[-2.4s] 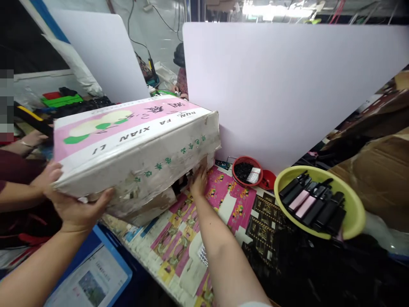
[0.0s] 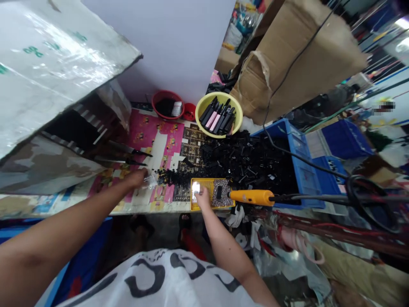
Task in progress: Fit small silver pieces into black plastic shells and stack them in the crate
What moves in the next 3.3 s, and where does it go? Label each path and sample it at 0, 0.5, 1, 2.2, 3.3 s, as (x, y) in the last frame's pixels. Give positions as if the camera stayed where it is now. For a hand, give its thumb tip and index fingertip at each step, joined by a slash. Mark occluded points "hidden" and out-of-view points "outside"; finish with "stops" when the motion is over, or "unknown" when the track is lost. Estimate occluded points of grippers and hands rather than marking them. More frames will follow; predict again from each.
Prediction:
block of small silver pieces: (151, 180) (136, 189) (131, 193) (163, 109) (163, 109)
block of small silver pieces: (196, 189) (189, 167) hidden (196, 199) (198, 204)
left hand: (150, 179)/(147, 177) (137, 190)/(136, 187) (130, 195)/(129, 192) (142, 230)/(144, 224) (100, 232)/(105, 214)
right hand: (195, 195)/(198, 188) (191, 167)/(190, 165) (160, 130)/(159, 130) (200, 200)/(199, 198) (152, 214)/(145, 209)

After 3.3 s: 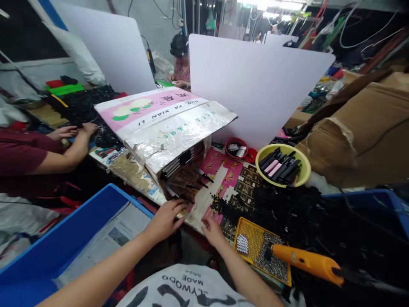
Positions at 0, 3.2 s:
left hand: (181, 216)/(186, 206) (170, 206)/(167, 199)
right hand: (204, 225)/(200, 218) (202, 210)/(199, 204)

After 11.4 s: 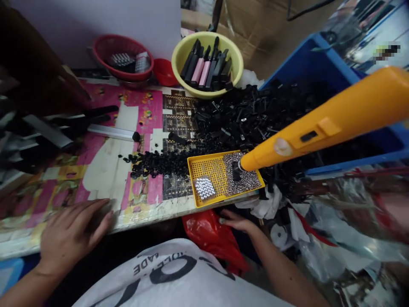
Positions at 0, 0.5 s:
red plastic bag: (211, 236) (204, 241)
right hand: (219, 222)/(217, 217) (206, 228)/(209, 225)

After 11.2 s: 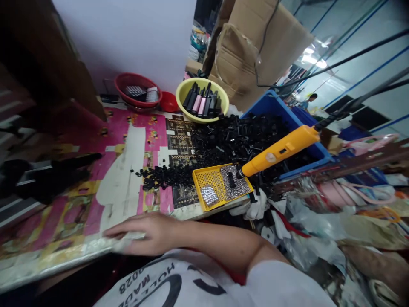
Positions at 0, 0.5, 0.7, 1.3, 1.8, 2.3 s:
block of small silver pieces: (209, 195) (209, 195) (209, 195) (210, 195) (183, 204) (162, 209)
right hand: (119, 249)/(102, 234) (218, 197)/(210, 182) (214, 195)/(204, 184) (213, 187)/(208, 188) (186, 201)/(177, 199) (168, 180)/(159, 177)

